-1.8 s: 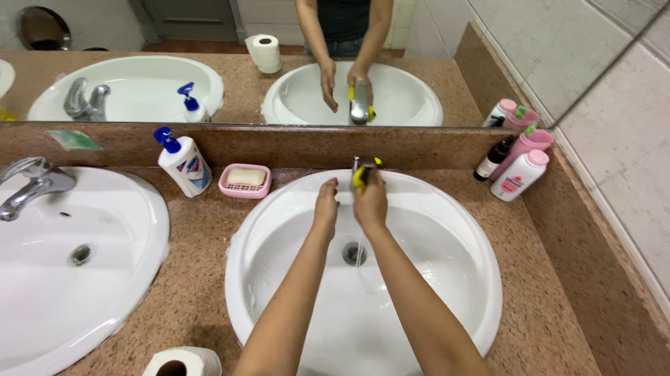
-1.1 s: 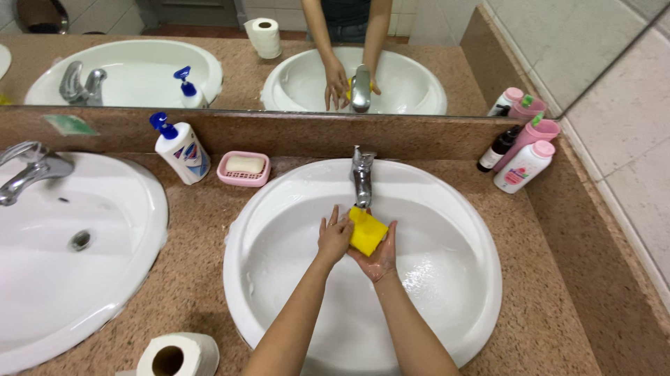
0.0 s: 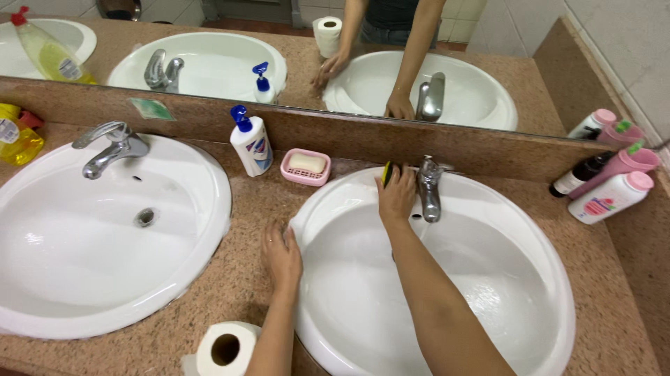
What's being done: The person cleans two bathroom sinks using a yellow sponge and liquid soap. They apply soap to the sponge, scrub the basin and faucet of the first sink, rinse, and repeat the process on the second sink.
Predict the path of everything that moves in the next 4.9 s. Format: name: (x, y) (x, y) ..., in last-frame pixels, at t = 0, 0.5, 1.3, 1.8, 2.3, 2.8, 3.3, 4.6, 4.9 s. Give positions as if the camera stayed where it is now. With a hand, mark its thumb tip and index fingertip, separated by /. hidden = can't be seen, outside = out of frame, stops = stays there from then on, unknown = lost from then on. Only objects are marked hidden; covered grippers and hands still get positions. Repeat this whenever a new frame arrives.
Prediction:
yellow sponge with dark scouring side: (389, 174) (357, 186) (377, 284) (429, 259) (419, 254) (436, 243) (454, 187) (424, 245) (383, 227)
left hand: (288, 228)/(278, 220) (299, 208)/(308, 203) (314, 278)/(324, 267) (422, 233)/(427, 233) (417, 219)/(421, 230) (413, 230)/(424, 232) (420, 227)/(427, 231) (409, 223)/(414, 221) (357, 200)/(359, 199)
right hand: (377, 177)/(398, 165) (354, 193)/(354, 186) (386, 268)/(375, 265) (454, 250)/(425, 239) (443, 240)/(416, 232) (450, 223)/(436, 228) (435, 193)/(434, 181) (444, 237)/(426, 228) (392, 218)/(390, 208)

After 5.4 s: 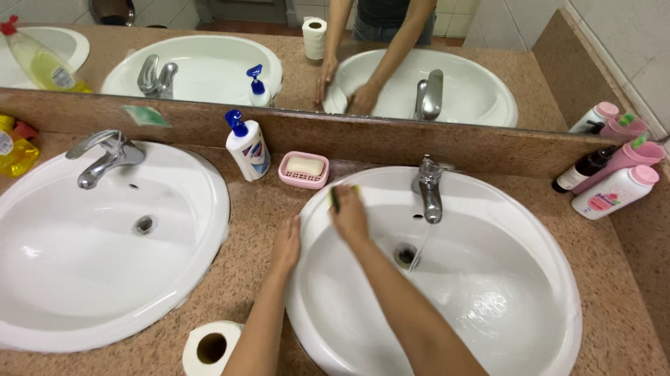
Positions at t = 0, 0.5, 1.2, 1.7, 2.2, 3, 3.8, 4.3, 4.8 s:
yellow sponge with dark scouring side: (341, 197) (375, 159) (291, 223) (383, 267) (426, 244) (491, 213) (387, 223) (377, 353) (504, 272)
left hand: (295, 219)/(295, 209) (306, 182)/(310, 181) (267, 200)/(282, 200) (306, 269)/(294, 247) (374, 310)/(375, 299) (427, 237)/(431, 237) (318, 245)/(316, 234) (338, 330)/(327, 300) (419, 324)/(415, 311)
right hand: (334, 207)/(339, 188) (372, 164)/(384, 154) (283, 240)/(286, 232) (385, 260)/(376, 247) (460, 233)/(422, 220) (467, 214)/(500, 206) (373, 216)/(382, 217) (376, 368)/(373, 339) (510, 285)/(500, 265)

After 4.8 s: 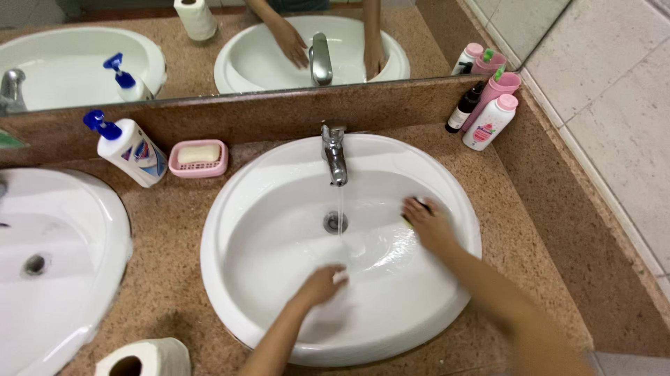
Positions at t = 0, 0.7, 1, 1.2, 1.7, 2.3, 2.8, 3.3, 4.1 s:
yellow sponge with dark scouring side: (416, 212) (341, 213) (338, 201) (309, 205) (329, 316) (481, 225) (427, 146) (352, 130) (334, 205)
left hand: (349, 279)/(345, 269) (329, 194)/(332, 192) (273, 202)/(277, 199) (254, 212)/(257, 209) (294, 214)/(302, 216) (338, 194)/(347, 195) (331, 188)/(343, 188) (336, 187)/(344, 187) (301, 193)/(309, 192)
right hand: (422, 222)/(411, 206) (355, 197)/(335, 197) (363, 181)/(332, 185) (324, 180)/(306, 188) (303, 282)/(319, 306) (475, 219)/(492, 216) (418, 141)/(429, 144) (348, 130)/(350, 124) (355, 195)/(331, 191)

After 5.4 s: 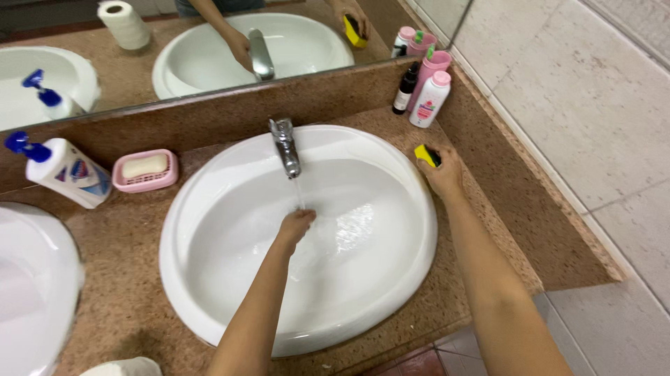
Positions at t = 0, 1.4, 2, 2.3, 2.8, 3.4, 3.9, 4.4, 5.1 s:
yellow sponge with dark scouring side: (427, 157) outside (422, 233) (409, 173) (328, 135) (246, 180) (223, 174) (239, 254) (317, 185)
left hand: (313, 216)/(315, 216) (276, 252)/(286, 253) (292, 231)/(299, 231) (296, 201)/(303, 200) (287, 196)/(290, 196) (232, 221)/(233, 221) (249, 273)/(248, 270) (249, 279)/(246, 275) (291, 188)/(298, 189)
right hand: (417, 163)/(428, 147) outside/(252, 375) (407, 239)/(439, 227) (391, 181)/(407, 163) (316, 148)/(321, 130) (256, 187)/(254, 169) (220, 190)/(215, 173) (248, 248)/(234, 241) (322, 156)/(307, 164)

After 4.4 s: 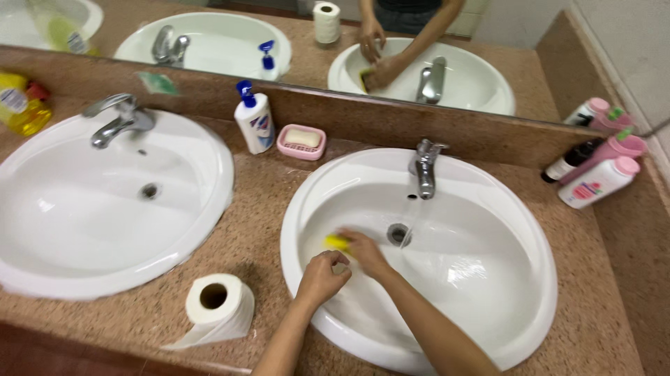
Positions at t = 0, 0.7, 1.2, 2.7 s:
yellow sponge with dark scouring side: (338, 243) (443, 217) (433, 149) (402, 175)
left hand: (348, 270)/(345, 265) (404, 207)/(410, 211) (409, 198)/(417, 206) (387, 156)/(399, 160)
right hand: (348, 242)/(338, 230) (461, 193)/(440, 194) (446, 116)/(437, 141) (403, 184)/(406, 169)

